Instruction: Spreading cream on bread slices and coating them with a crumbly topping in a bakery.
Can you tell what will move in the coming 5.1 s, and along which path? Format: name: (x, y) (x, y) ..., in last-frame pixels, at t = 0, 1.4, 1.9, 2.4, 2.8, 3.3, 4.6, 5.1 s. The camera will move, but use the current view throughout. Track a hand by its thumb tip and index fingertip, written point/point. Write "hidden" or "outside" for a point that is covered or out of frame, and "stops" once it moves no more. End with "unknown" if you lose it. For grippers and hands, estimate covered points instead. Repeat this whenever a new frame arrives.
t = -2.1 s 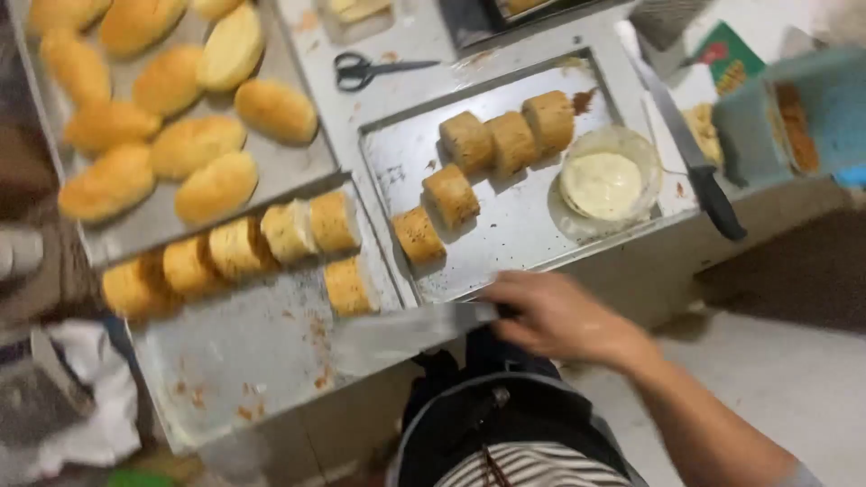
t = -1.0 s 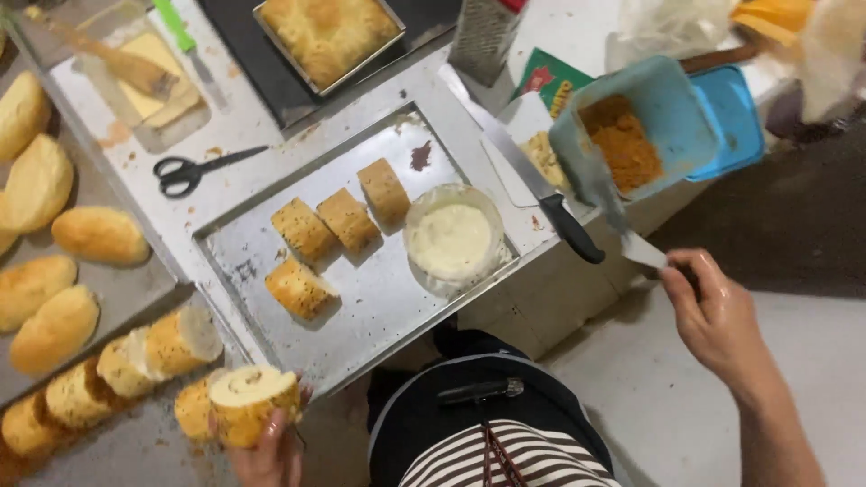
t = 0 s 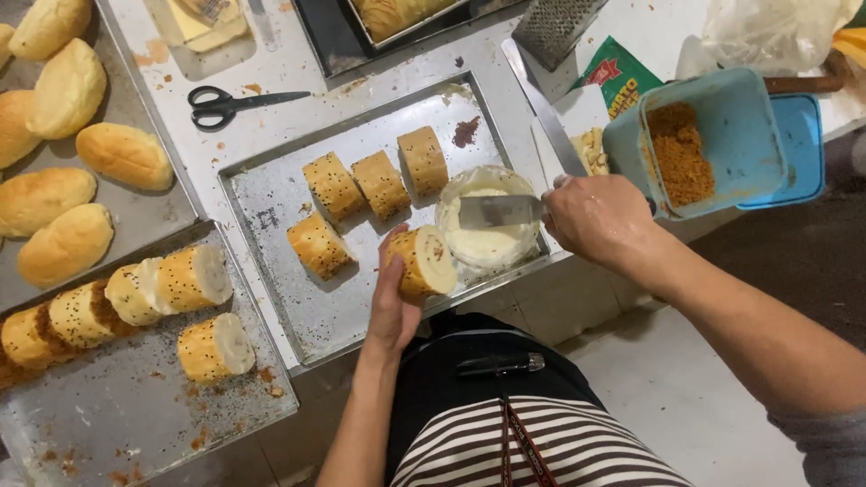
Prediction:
metal offset spatula with black handle: (521, 210) (519, 226) (555, 231) (515, 270) (516, 253) (535, 166) (591, 313) (496, 176)
sesame-topped bread roll slice: (421, 262) (449, 215) (481, 212) (487, 176) (484, 179) (477, 214) (398, 206) (358, 306)
left hand: (397, 255)/(403, 225) (402, 195)/(439, 178) (451, 175)/(501, 175) (480, 162)/(466, 128) (472, 161)/(465, 129) (494, 241)/(439, 188) (393, 248)/(393, 159) (365, 336)/(349, 257)
right hand: (554, 213)/(568, 220) (571, 284)/(561, 261) (589, 282)/(590, 246) (547, 303)/(521, 282) (546, 282)/(522, 263) (557, 217)/(526, 197) (552, 316)/(542, 299) (452, 256)/(464, 253)

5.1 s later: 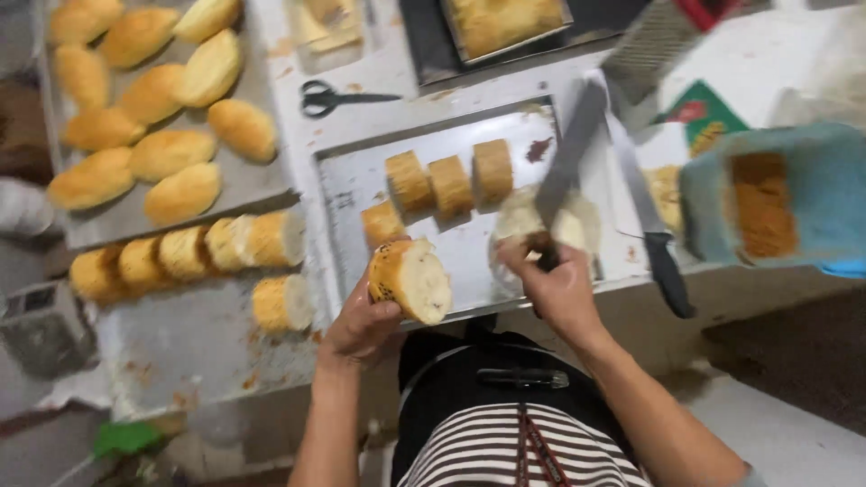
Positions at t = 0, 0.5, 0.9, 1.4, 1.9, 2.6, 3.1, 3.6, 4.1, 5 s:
metal offset spatula with black handle: (558, 187) (476, 256) (423, 245) (576, 245) (555, 253) (531, 282) (505, 218) (555, 282) (575, 251) (560, 263)
sesame-topped bread roll slice: (410, 280) (364, 275) (368, 283) (411, 268) (432, 257) (464, 218) (232, 318) stops
left hand: (411, 308)/(409, 238) (354, 304)/(362, 237) (355, 310)/(357, 252) (408, 294)/(393, 227) (404, 253)/(424, 226) (451, 227)/(465, 188) (231, 336)/(225, 285) (199, 316)/(170, 308) (496, 240)/(491, 235) (506, 236)/(507, 234)
right hand: (503, 254)/(513, 254) (468, 289)/(481, 277) (459, 291)/(476, 280) (605, 266)/(610, 269) (595, 296)/(588, 270) (584, 328)/(575, 296) (532, 267)/(531, 240) (572, 335)/(587, 317) (599, 283)/(598, 287) (582, 291)/(584, 289)

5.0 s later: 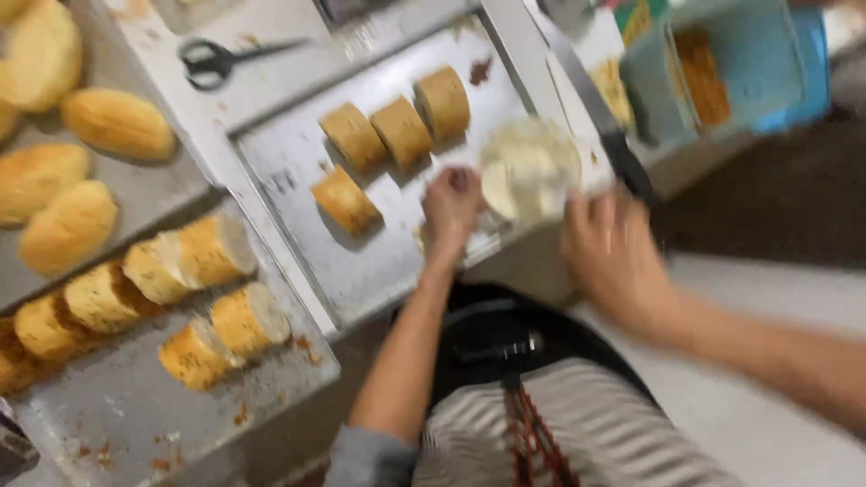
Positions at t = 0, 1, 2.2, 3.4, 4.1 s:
metal offset spatula with black handle: (552, 184) (583, 157) (559, 186) (629, 154) (552, 211)
sesame-topped bread roll slice: (346, 202) (346, 202) (495, 133) (568, 74) (506, 99)
left hand: (478, 174)/(477, 172) (446, 205)/(450, 204) (442, 115)/(498, 96) (520, 27)/(568, 0) (458, 72)/(493, 47)
right hand: (582, 206)/(584, 203) (650, 201)/(626, 171) (622, 252)/(613, 223) (656, 228)/(663, 187) (595, 264)/(594, 224)

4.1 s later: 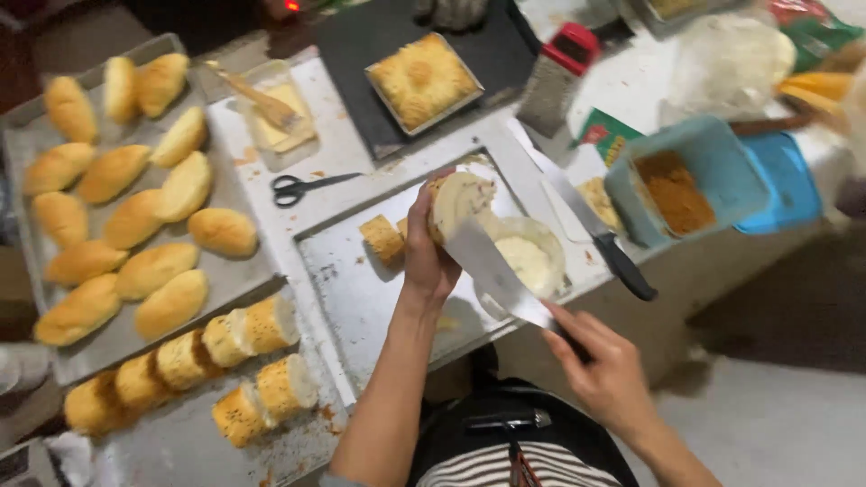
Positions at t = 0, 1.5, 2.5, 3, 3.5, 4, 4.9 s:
metal offset spatula with black handle: (511, 291) (571, 246) (511, 296) (509, 281) (509, 302) (471, 297) (341, 341)
sesame-topped bread roll slice: (461, 210) (426, 309) (407, 269) (442, 276) (429, 259) (384, 302) (179, 467)
left hand: (428, 194)/(457, 178) (446, 336)/(405, 281) (377, 277)/(410, 247) (425, 275)/(447, 246) (418, 270)/(425, 229) (356, 309)/(367, 268) (184, 456)/(159, 452)
right hand: (548, 336)/(546, 303) (610, 270)/(607, 244) (572, 329)/(552, 309) (561, 318)/(548, 280) (555, 343)/(544, 306) (514, 332)/(501, 304) (373, 361)/(370, 342)

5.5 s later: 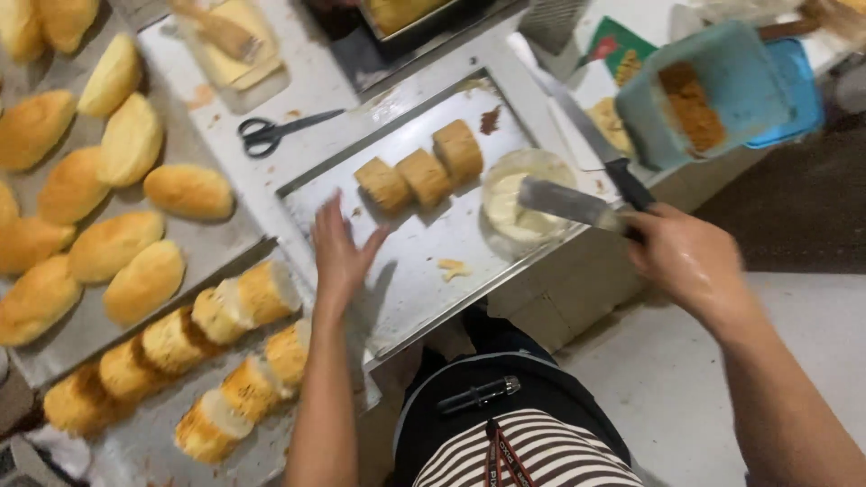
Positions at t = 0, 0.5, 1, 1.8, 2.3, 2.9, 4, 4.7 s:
metal offset spatula with black handle: (589, 210) (565, 207) (583, 218) (561, 248) (583, 229) (528, 175) (567, 210) (573, 234)
sesame-topped bread roll slice: (383, 185) (377, 232) (523, 179) (491, 180) (496, 177) (485, 212) (438, 252) (442, 226)
left hand: (383, 235)/(339, 199) (412, 241)/(345, 219) (480, 161)/(520, 142) (457, 168)/(470, 144) (466, 160)/(476, 140) (490, 224)/(440, 202) (452, 269)/(409, 227) (411, 230)/(440, 189)
right hand: (633, 244)/(627, 227) (606, 223)/(596, 214) (646, 274)/(634, 243) (609, 297)/(589, 267) (616, 273)/(610, 242) (553, 220)/(525, 217) (604, 225)/(610, 226) (611, 293)/(603, 258)

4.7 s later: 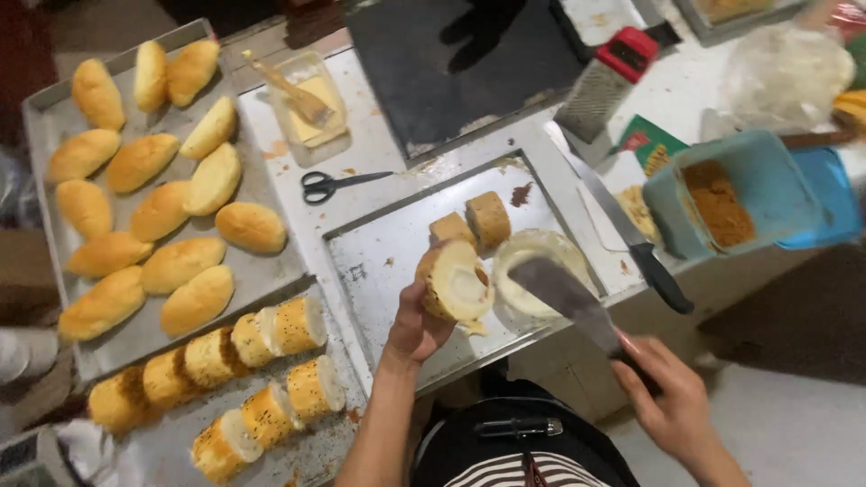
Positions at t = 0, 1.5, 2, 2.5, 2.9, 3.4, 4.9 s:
metal offset spatula with black handle: (579, 306) (559, 288) (562, 318) (443, 359) (420, 337) (436, 346) (573, 282)
sesame-topped bread roll slice: (455, 281) (469, 295) (422, 288) (282, 360) outside (123, 479) (184, 441)
sesame-topped bread roll slice: (451, 230) (451, 230) (451, 230) (451, 230) (451, 230) (451, 230) (432, 291)
left hand: (426, 282)/(458, 248) (447, 295)/(457, 269) (393, 300)/(413, 261) (292, 365)/(289, 310) outside/(97, 470) (142, 462)/(96, 467) (445, 307)/(428, 279)
right hand: (612, 369)/(606, 333) (605, 304)/(596, 289) (590, 373)/(584, 342) (486, 393)/(472, 364) (458, 369)/(450, 341) (473, 385)/(469, 356) (611, 291)/(604, 286)

